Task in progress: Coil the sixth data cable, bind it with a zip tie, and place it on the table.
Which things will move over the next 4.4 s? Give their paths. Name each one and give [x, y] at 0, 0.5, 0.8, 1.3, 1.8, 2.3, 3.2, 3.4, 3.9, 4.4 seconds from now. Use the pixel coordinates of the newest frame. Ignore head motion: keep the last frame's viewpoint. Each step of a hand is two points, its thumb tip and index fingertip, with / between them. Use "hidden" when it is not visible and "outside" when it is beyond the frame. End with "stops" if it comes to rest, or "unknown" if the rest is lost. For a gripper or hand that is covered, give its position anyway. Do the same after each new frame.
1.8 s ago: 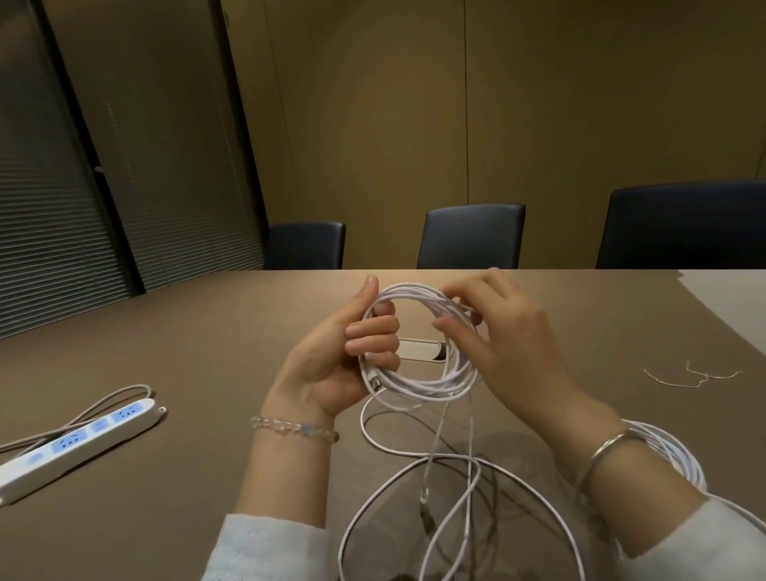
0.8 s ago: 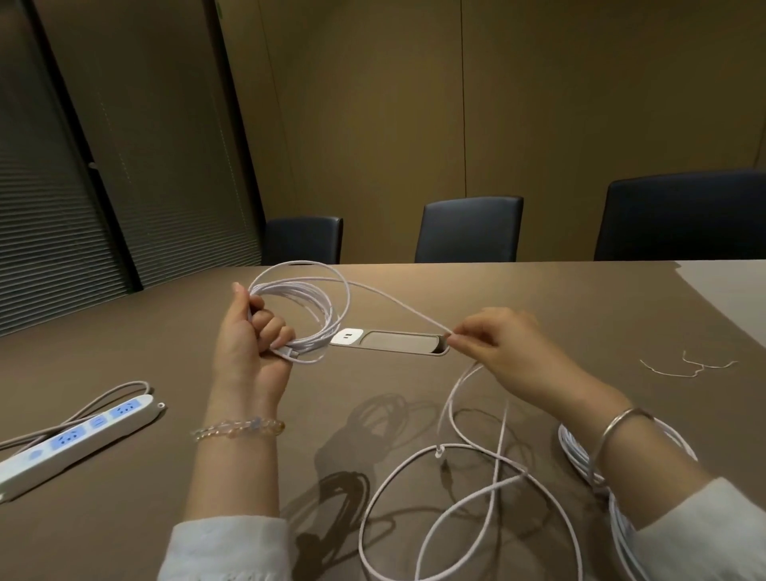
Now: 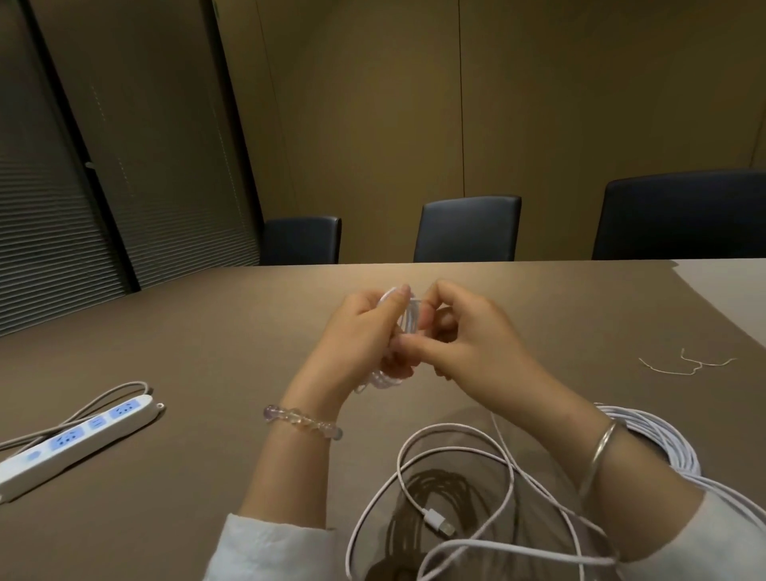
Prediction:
white data cable: [395, 335] [352, 365] [395, 378] [333, 317] [338, 316] [415, 375] [380, 356] [364, 330] [268, 310] [341, 312]
left hand: [408, 284]/[413, 324] [348, 302]/[330, 334] [385, 299]/[377, 344] [281, 276]/[300, 301] [299, 268]/[322, 301] [420, 303]/[432, 348] [346, 283]/[354, 327] [317, 272]/[320, 308] [204, 295]/[223, 315] [309, 261]/[325, 301]
right hand: [390, 338]/[416, 326] [448, 317]/[448, 323] [453, 294]/[458, 304] [446, 325]/[434, 329] [374, 352]/[388, 376] [406, 327]/[411, 330] [462, 297]/[459, 305] [443, 315]/[441, 335] [452, 370]/[452, 381] [375, 399]/[380, 408]

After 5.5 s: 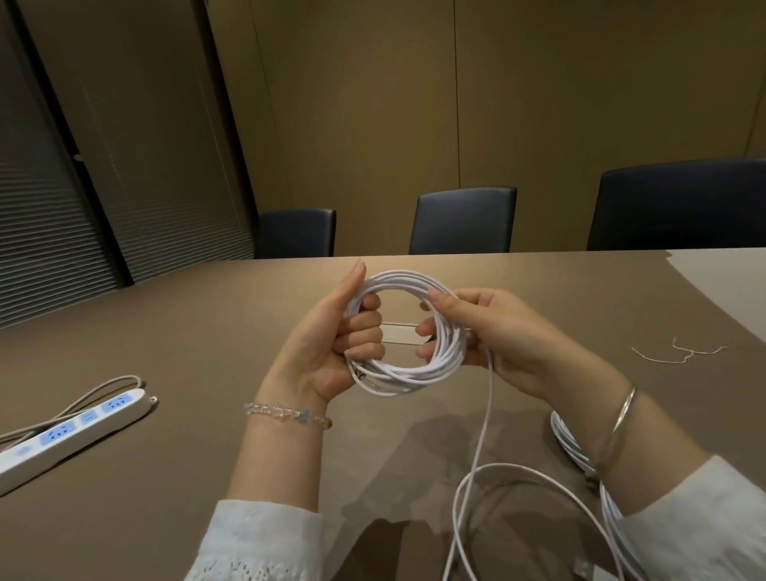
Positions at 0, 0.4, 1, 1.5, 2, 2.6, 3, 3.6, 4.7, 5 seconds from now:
white data cable: [405, 333] [311, 303] [299, 311] [380, 348] [352, 356] [333, 364] [346, 353] [380, 347] [402, 378] [392, 347]
left hand: [363, 264]/[370, 304] [256, 274]/[265, 304] [246, 269]/[266, 304] [402, 284]/[401, 332] [355, 292]/[337, 320] [322, 302]/[310, 329] [326, 293]/[325, 325] [353, 267]/[331, 316] [425, 307]/[406, 351] [361, 267]/[361, 318]
right hand: [426, 296]/[413, 315] [405, 403]/[400, 401] [413, 375]/[405, 386] [374, 353]/[375, 352] [403, 383]/[399, 376] [441, 292]/[444, 292] [454, 388]/[449, 388] [433, 309]/[426, 313] [381, 336]/[406, 316] [447, 292]/[452, 297]

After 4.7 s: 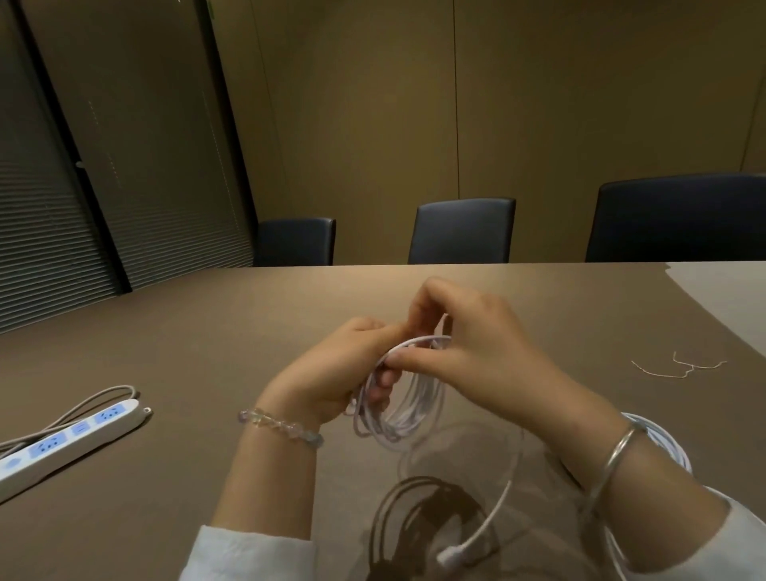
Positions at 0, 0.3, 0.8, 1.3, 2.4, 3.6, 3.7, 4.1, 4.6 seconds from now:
white data cable: [402, 393] [392, 361] [347, 329] [387, 317] [569, 424] [664, 397] [665, 398] [658, 396] [677, 396]
white twist tie: [661, 375] [661, 375] [661, 375] [661, 375] [661, 375] [688, 373] [685, 370] [664, 357] [690, 354]
left hand: [425, 320]/[407, 365] [362, 280]/[361, 331] [295, 282]/[302, 312] [343, 260]/[365, 293] [517, 313]/[535, 386] [608, 346]/[631, 371] [612, 350]/[631, 373] [609, 354]/[626, 375] [621, 339]/[645, 366]
right hand: [382, 350]/[406, 330] [449, 306]/[453, 311] [406, 373]/[388, 350] [394, 366]/[413, 365] [558, 384]/[548, 390] [676, 367]/[683, 366] [674, 364]/[671, 365] [679, 352]/[678, 352] [693, 346]/[687, 351]

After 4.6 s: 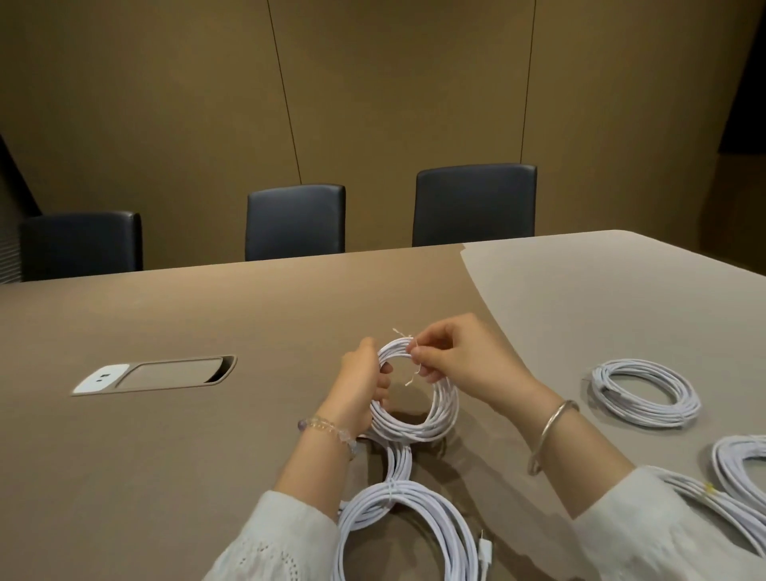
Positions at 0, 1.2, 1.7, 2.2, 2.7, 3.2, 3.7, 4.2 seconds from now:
white data cable: [414, 391] [415, 386] [417, 387] [414, 387] [403, 382] [407, 388] [391, 380] [404, 377]
white twist tie: [414, 353] [411, 369] [421, 365] [419, 368] [404, 380] [394, 380] [390, 381] [404, 358]
left hand: [373, 342]/[388, 367] [397, 341]/[401, 355] [402, 354]/[412, 360] [398, 351]/[404, 360] [380, 353]/[385, 354] [382, 356]/[387, 358] [365, 355]/[371, 348] [363, 326]/[364, 324]
right hand: [413, 348]/[409, 352] [417, 362]/[414, 370] [425, 359]/[425, 363] [411, 367]/[418, 367] [396, 388]/[392, 389] [401, 389]/[406, 395] [380, 411]/[391, 378] [393, 378]/[411, 358]

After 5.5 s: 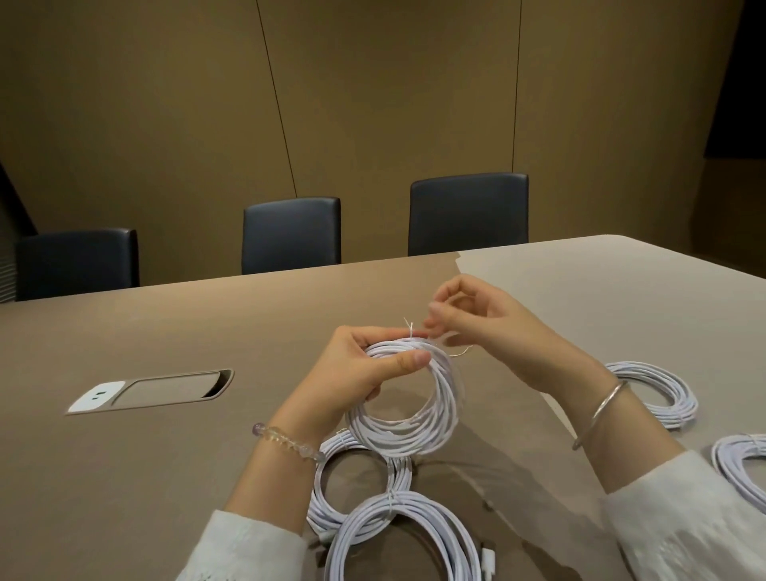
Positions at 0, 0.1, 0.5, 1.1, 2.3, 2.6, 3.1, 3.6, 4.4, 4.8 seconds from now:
white data cable: [403, 398] [399, 401] [395, 424] [363, 455] [351, 431] [423, 344] [399, 376] [392, 361] [398, 395] [387, 385]
white twist tie: [410, 332] [411, 334] [406, 347] [380, 365] [379, 367] [391, 348] [411, 317] [378, 297] hidden hidden
left hand: [427, 357]/[430, 340] [427, 357]/[431, 345] [428, 377]/[425, 381] [387, 400]/[388, 410] [399, 410]/[391, 403] [438, 340]/[420, 325] [450, 345]/[406, 266] [404, 306]/[397, 299] [383, 366]/[392, 363] [381, 364]/[383, 364]
right hand: [424, 302]/[423, 305] [412, 330]/[412, 326] [399, 351]/[397, 348] [383, 372]/[379, 365] [373, 361]/[368, 368] [424, 317]/[423, 332] [416, 302]/[396, 296] [384, 290]/[368, 266] [373, 353]/[381, 314] [389, 350]/[398, 359]

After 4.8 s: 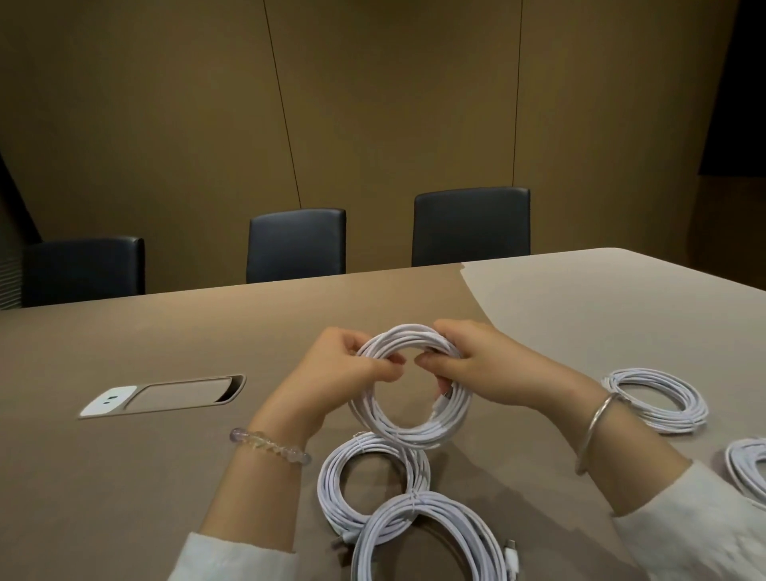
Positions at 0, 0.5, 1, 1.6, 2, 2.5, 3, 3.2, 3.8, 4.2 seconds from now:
white data cable: [409, 386] [411, 407] [411, 410] [405, 411] [404, 409] [409, 409] [415, 410] [415, 414] [394, 434] [402, 469]
white twist tie: [450, 365] [450, 365] [441, 351] [437, 352] [425, 370] [396, 377] [391, 377] [397, 387] [373, 390] [360, 419]
left hand: [402, 365]/[405, 366] [386, 354]/[397, 387] [382, 360]/[395, 386] [375, 369]/[389, 390] [375, 362]/[390, 385] [389, 349]/[407, 377] [404, 345]/[423, 366] [420, 367]/[429, 372] [400, 382]/[413, 390] [414, 417]/[421, 425]
right hand: [411, 352]/[420, 361] [508, 349]/[495, 347] [453, 358]/[455, 356] [449, 352]/[449, 348] [430, 342]/[418, 322] [411, 359]/[407, 347] [409, 357]/[407, 351] [410, 354]/[412, 353] [408, 367]/[404, 362] [380, 383]/[373, 391]

